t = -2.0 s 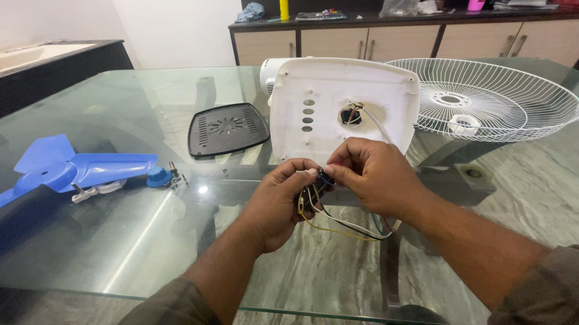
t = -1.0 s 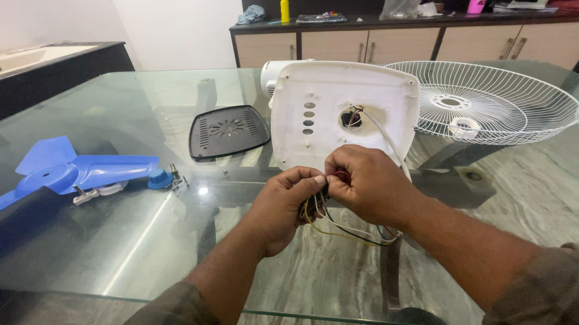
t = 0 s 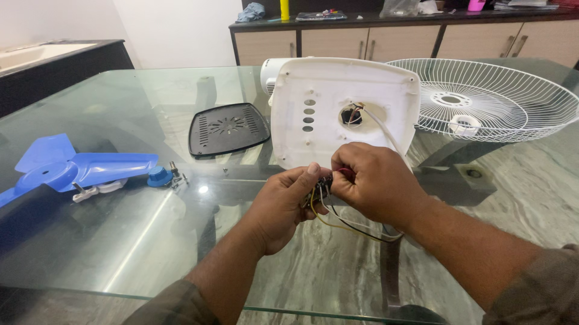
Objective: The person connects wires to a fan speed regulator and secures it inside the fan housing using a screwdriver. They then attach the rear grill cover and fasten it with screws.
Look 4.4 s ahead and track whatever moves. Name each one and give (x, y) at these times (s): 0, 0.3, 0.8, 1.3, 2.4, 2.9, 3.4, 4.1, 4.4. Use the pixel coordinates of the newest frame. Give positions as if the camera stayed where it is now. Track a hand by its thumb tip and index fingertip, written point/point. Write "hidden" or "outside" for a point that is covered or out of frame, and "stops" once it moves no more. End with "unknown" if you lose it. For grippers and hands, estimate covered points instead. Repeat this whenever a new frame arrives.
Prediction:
black speed regulator switch with blue buttons: (318, 190) (320, 187) (325, 187) (326, 183) (326, 176) stops
white cable with multicolored wires: (373, 232) (373, 231) (375, 233) (380, 236) (386, 232) stops
left hand: (315, 165)/(333, 178) (317, 169)/(331, 173) (325, 179)/(335, 174) (331, 192)/(334, 169) (333, 203)/(329, 156) (331, 203)/(331, 160) (332, 200)/(328, 159) stops
right hand: (335, 175)/(341, 170) (333, 173)/(335, 166) (338, 175)/(344, 167) (343, 176)/(349, 173) (346, 167)/(346, 174) (342, 170)/(344, 180) (344, 174)/(338, 181) (348, 174)/(340, 182) (345, 179)/(338, 186)

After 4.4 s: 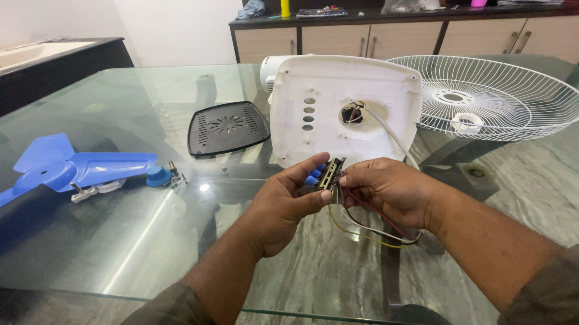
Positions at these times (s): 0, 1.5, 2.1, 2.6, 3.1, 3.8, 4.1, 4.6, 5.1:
left hand: (330, 197)/(328, 158) (324, 190)/(331, 174) (321, 188)/(331, 179) (322, 188)/(333, 181) (323, 186)/(332, 180) (326, 191)/(336, 182) stops
right hand: (345, 178)/(339, 185) (339, 188)/(339, 180) (344, 183)/(338, 180) (340, 191)/(342, 180) (339, 185)/(340, 179) (339, 181)/(342, 180) stops

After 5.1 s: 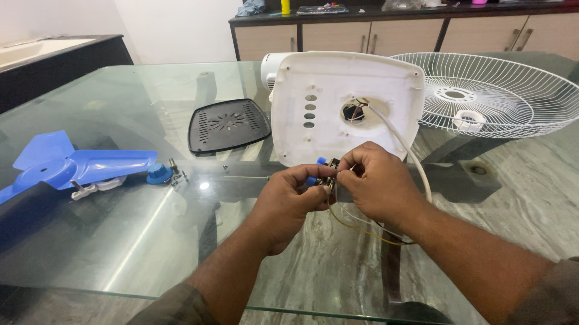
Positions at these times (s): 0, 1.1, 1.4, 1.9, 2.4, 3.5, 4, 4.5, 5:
black speed regulator switch with blue buttons: (326, 175) (328, 175) (330, 175) (331, 177) (329, 174) (328, 174) (328, 178) (328, 174) (331, 160)
white cable with multicolored wires: (389, 236) (390, 231) (393, 233) (395, 233) (393, 231) (387, 231) (388, 234) (386, 233) (381, 226)
left hand: (327, 190)/(335, 177) (330, 193)/(337, 179) (335, 195)/(340, 180) (337, 201)/(343, 181) (332, 196)/(337, 178) (324, 196)/(333, 177) (324, 196)/(335, 176) (323, 198)/(325, 157) (319, 172)/(322, 156)
right hand: (341, 176)/(344, 174) (346, 172)/(345, 164) (346, 174)/(346, 172) (345, 172)/(344, 171) (355, 164)/(348, 167) (351, 178)/(348, 170) (355, 177)/(351, 173) (356, 178)/(346, 154) (355, 154)/(350, 149)

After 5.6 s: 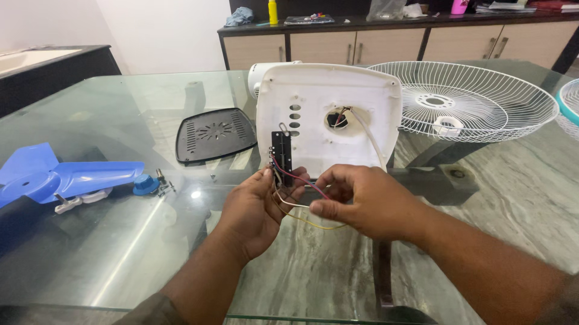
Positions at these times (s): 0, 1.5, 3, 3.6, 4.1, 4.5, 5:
black speed regulator switch with blue buttons: (282, 158) (307, 181) (278, 125) (283, 126) (289, 126) (284, 127) (294, 133)
white cable with multicolored wires: (333, 202) (339, 233) (353, 158) (355, 113) (355, 99) (356, 110) (365, 111)
left hand: (265, 168)/(289, 165) (305, 194)/(306, 165) (285, 132)/(264, 123) (287, 137)/(272, 121) (288, 136)/(281, 132) (284, 133)/(273, 130) (292, 135)/(286, 135)
right hand: (311, 206)/(314, 190) (327, 206)/(322, 177) (372, 150)/(375, 145) (369, 132)/(381, 129) (372, 130)/(382, 132) (375, 135)/(382, 132) (374, 136)/(382, 131)

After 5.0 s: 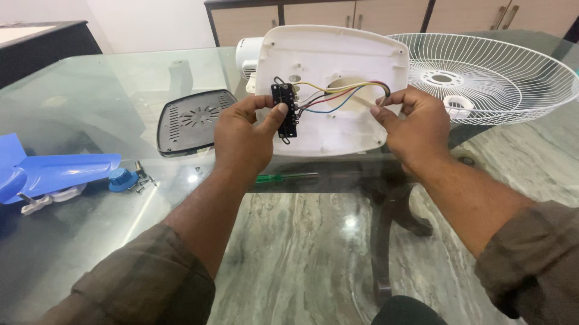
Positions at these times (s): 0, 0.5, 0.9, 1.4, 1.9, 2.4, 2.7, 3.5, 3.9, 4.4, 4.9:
white fan base housing with motor: (330, 92) (331, 102) (332, 97) (320, 100) (317, 102) (318, 102) (318, 102) (318, 103) (317, 102) (320, 100) (326, 101)
white cable with multicolored wires: (363, 85) (368, 71) (358, 84) (348, 88) (341, 93) (343, 88) (343, 91) (340, 97) (339, 93) (341, 90) (349, 90)
left hand: (283, 112)/(277, 113) (283, 108)/(274, 112) (282, 100)/(275, 100) (280, 104)/(272, 106) (282, 107)/(264, 122) (287, 108)/(271, 109) (290, 110)/(271, 120) (290, 112)/(261, 112) (286, 113)/(267, 122) (283, 127)/(231, 114) (291, 126)/(259, 121)
right hand: (372, 112)/(381, 107) (374, 112)/(390, 105) (368, 131)/(374, 116) (373, 130)/(368, 117) (372, 130)/(364, 118) (356, 127)/(364, 117) (357, 129)/(364, 118) (349, 131)/(363, 123) (359, 120)/(363, 118) (360, 119)/(365, 115) (358, 127)/(371, 110)

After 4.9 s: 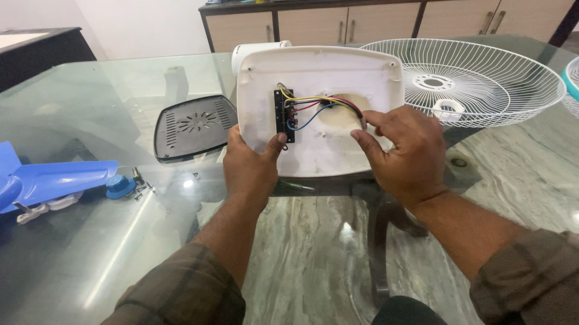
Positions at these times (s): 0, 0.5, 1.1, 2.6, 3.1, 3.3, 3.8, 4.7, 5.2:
white cable with multicolored wires: (342, 101) (333, 88) (333, 117) (363, 108) (363, 108) (365, 105) (372, 100) (368, 94) (370, 86)
right hand: (351, 137)/(364, 120) (345, 112)/(353, 110) (343, 116)/(342, 114) (365, 125)/(377, 132) (366, 121)/(384, 117) (365, 126)/(394, 102) (377, 117)/(403, 100) (375, 120)/(389, 94) (368, 124)/(395, 91)

